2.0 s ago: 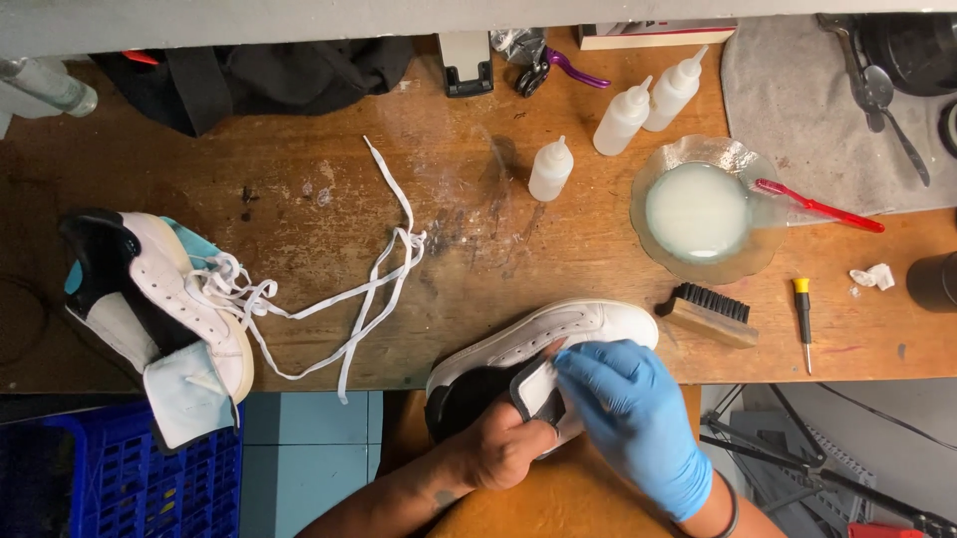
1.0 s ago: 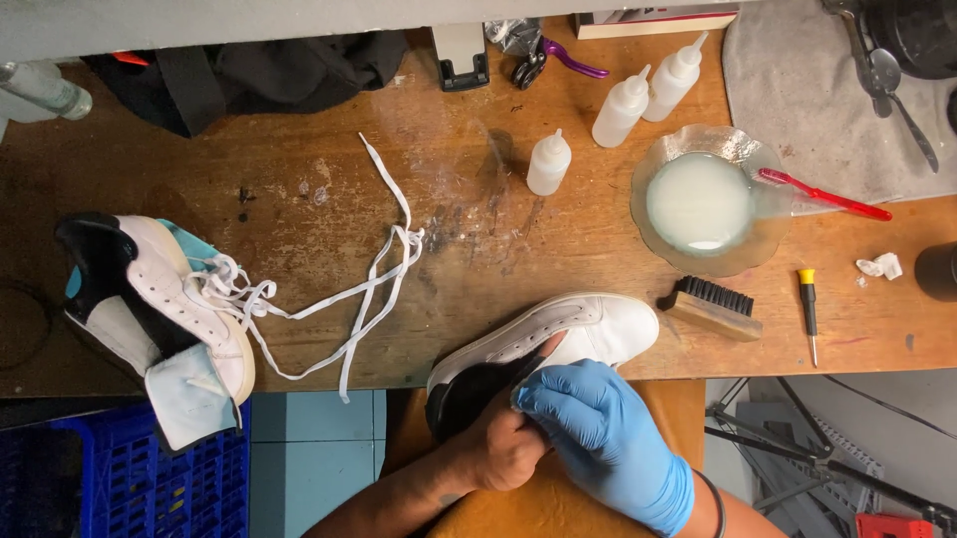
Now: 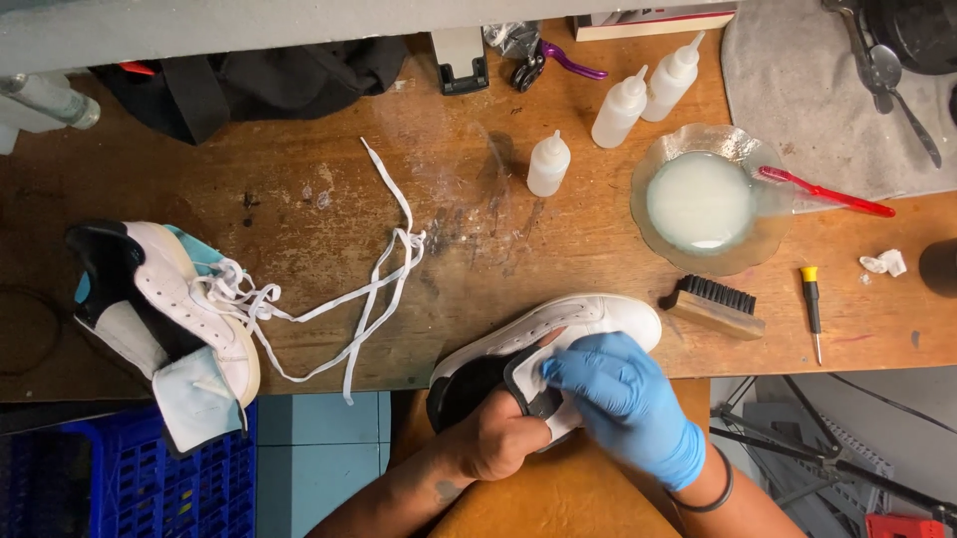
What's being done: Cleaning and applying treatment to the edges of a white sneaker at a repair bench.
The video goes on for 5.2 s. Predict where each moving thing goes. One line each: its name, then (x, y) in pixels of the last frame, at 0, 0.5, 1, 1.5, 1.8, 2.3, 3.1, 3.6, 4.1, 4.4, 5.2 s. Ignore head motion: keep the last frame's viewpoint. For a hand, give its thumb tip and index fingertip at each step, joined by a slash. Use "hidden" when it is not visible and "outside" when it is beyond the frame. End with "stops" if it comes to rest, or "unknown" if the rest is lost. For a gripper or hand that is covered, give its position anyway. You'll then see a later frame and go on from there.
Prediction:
left hand: (553, 420)/(591, 378) (543, 434)/(571, 407) (563, 416)/(582, 402) (546, 430)/(555, 410) (547, 414)/(575, 377) (562, 413)/(576, 381) (541, 436)/(567, 402) (543, 437)/(562, 414) (565, 416)/(581, 405) (542, 425)/(556, 408) (544, 440)/(566, 413)
right hand: (563, 382)/(549, 375) (575, 379)/(539, 380) (568, 375)/(541, 354) (586, 364)/(563, 352) (589, 360)/(563, 347) (567, 391)/(525, 389) (552, 375)/(530, 381) (555, 362)/(532, 363) (575, 371)/(540, 357) (565, 373)/(539, 376) (573, 362)/(556, 349)

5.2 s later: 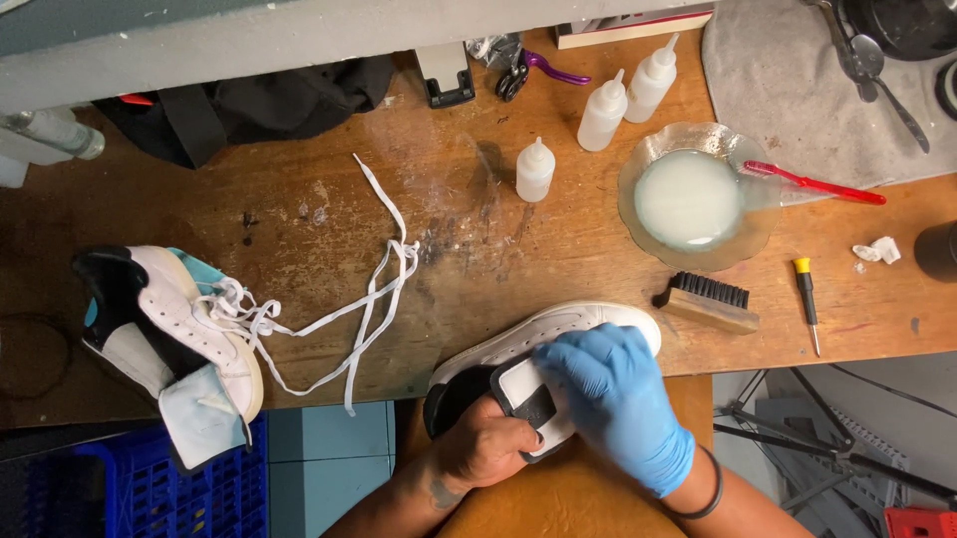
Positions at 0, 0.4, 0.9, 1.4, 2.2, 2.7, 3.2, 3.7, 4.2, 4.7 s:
white and black sneaker without laces: (537, 368) (539, 370) (547, 377) (553, 372) (550, 365) (542, 366) (552, 377) (551, 360) (521, 343) (520, 347)
small white cotton wad: hidden hidden hidden (586, 377) (559, 371) (621, 372) (637, 352) (609, 347) (578, 384) (564, 382)
left hand: (538, 442)/(558, 413) (534, 437)/(560, 392) (531, 420)/(563, 361) (524, 373)/(555, 361) (536, 383)/(562, 345) (513, 362)/(543, 338) (502, 370)/(562, 354) (515, 377)/(555, 333) (502, 337)/(550, 328) (540, 351)/(508, 348)
right hand: (565, 363)/(546, 351) (567, 389)/(541, 372) (633, 348)/(609, 339) (599, 381)/(598, 378) (572, 389)/(566, 376) (639, 377)/(633, 365) (646, 358)/(647, 348) (621, 354)/(614, 338) (592, 396)/(590, 385) (575, 388)/(576, 375)

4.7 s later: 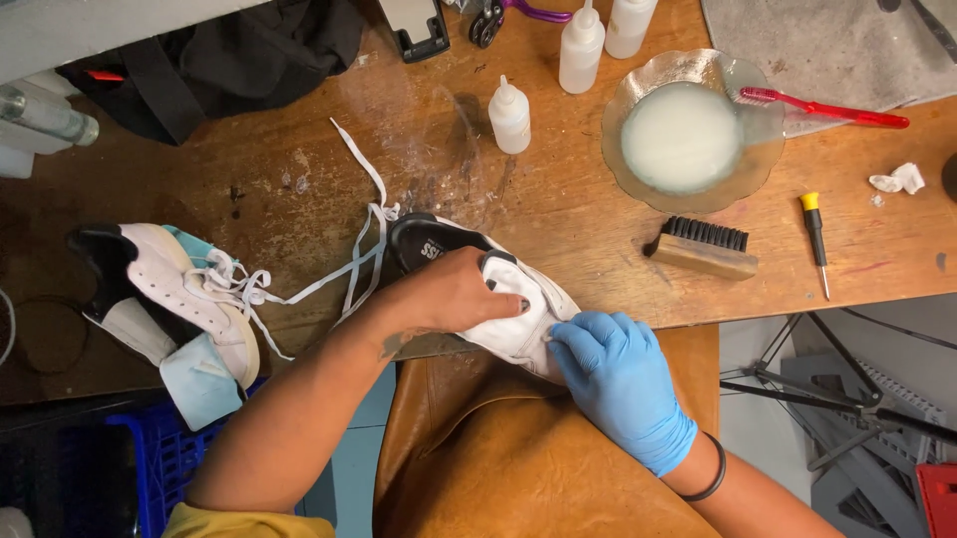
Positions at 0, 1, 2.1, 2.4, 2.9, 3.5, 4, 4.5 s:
left hand: (519, 305)/(484, 302) (505, 297)/(515, 291) (506, 287)/(491, 281) (514, 289)/(519, 288) (515, 283)/(520, 284) (501, 283)/(497, 287) (502, 285)/(490, 287) (502, 290)/(501, 289)
right hand: (560, 342)/(559, 329) (545, 324)/(537, 316) (560, 335)/(536, 326) (551, 338)/(533, 336) (523, 346)/(518, 343) (568, 338)/(536, 334) (599, 357)/(557, 351) (577, 341)/(553, 338)

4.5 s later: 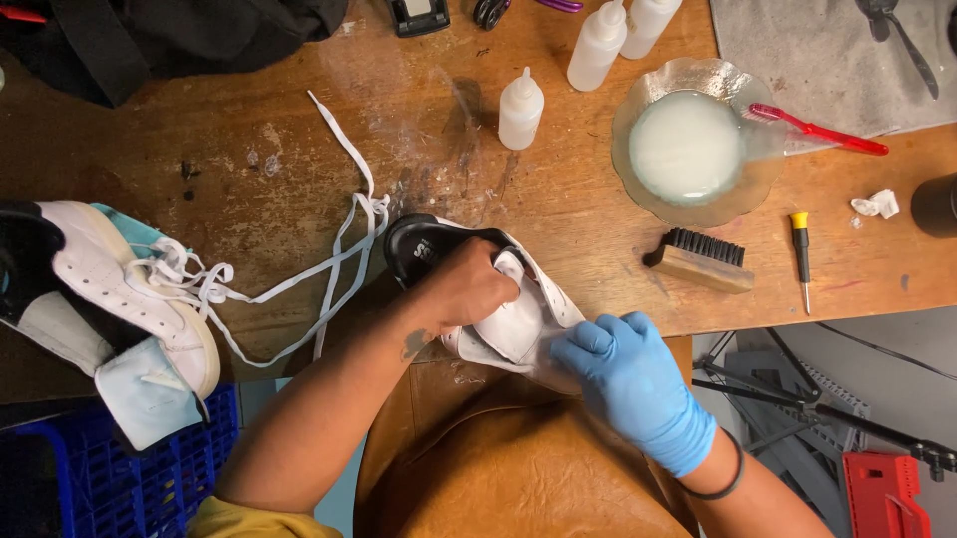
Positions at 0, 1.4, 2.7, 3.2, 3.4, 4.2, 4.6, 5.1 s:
white and black sneaker without laces: (495, 305) (494, 308) (517, 340) (510, 340) (500, 344) hidden hidden hidden
small translucent squeeze bottle: (520, 112) (520, 112) (520, 112) (520, 112) (520, 112) (493, 129) (505, 120) (485, 164)
left hand: (504, 298)/(503, 296) (508, 301)/(511, 296) (522, 278)/(531, 294) (537, 276)/(521, 299) (525, 281)/(509, 303) (479, 314)/(464, 313) (510, 258)/(514, 253) unknown
right hand: (583, 354)/(559, 351) (587, 355)/(569, 358) (595, 341)/(594, 330) (612, 325)/(594, 323) (594, 190)/(593, 188) (511, 86)/(498, 77) (578, 49)/(574, 52) (552, 77)/(548, 73)

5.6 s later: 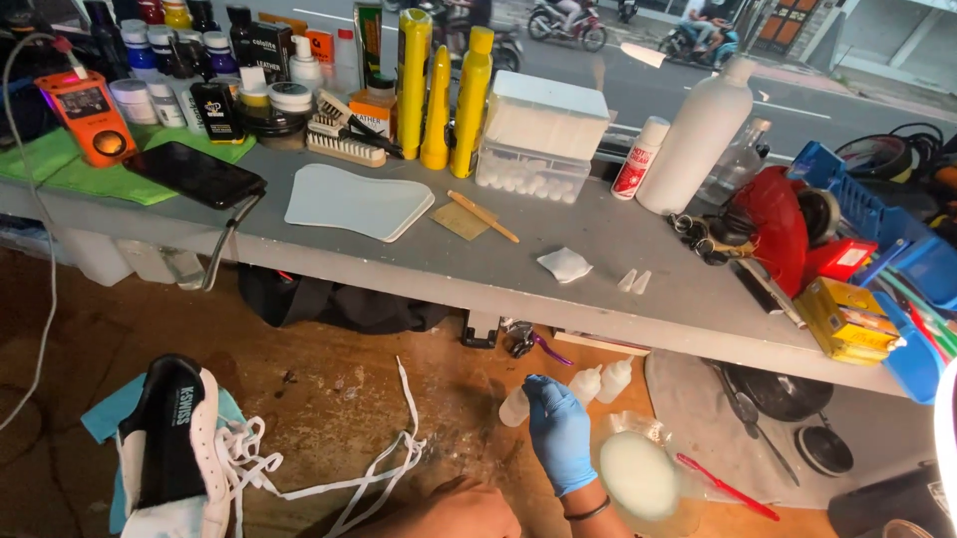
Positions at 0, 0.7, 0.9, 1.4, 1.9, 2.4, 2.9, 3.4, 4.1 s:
left hand: outside/(480, 531) (512, 515)/(508, 527) (509, 531)/outside (510, 522)/(508, 535) (510, 530)/outside (510, 531)/outside (513, 533)/outside (515, 519)/(508, 531) (510, 533)/outside
right hand: (533, 391)/(529, 382) outside outside outside outside outside outside outside outside

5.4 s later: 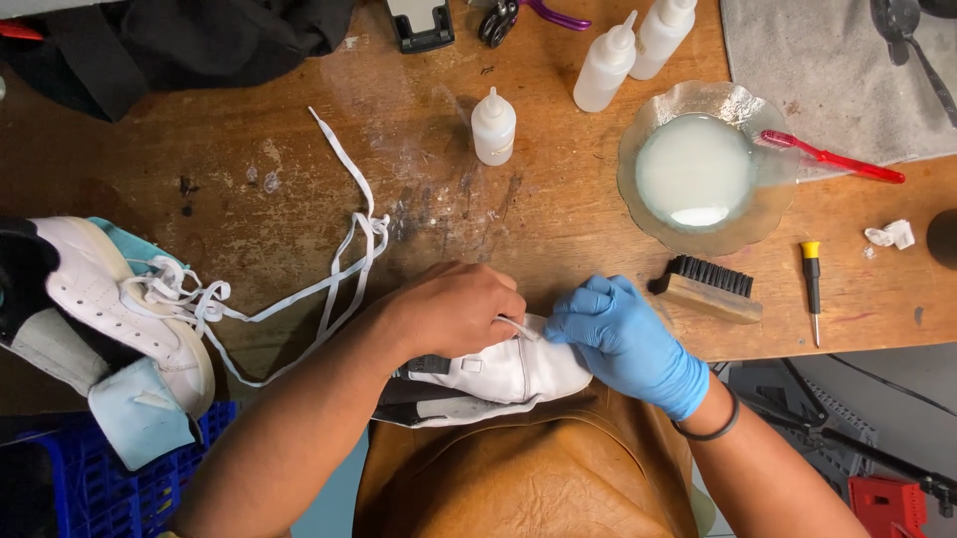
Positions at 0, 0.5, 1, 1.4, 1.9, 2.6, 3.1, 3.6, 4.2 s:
small white cotton wad: hidden hidden (558, 329) (578, 360) (569, 388) (585, 379) (570, 393) (590, 357) (560, 390)
right hand: (558, 330)/(544, 340) (556, 329)/(555, 324) (578, 335)/(567, 331) (590, 361)/(583, 360) (594, 391)/(578, 385) (593, 397)/(573, 393) (590, 399)/(570, 399) (608, 369)/(589, 375) (584, 390)/(564, 396)

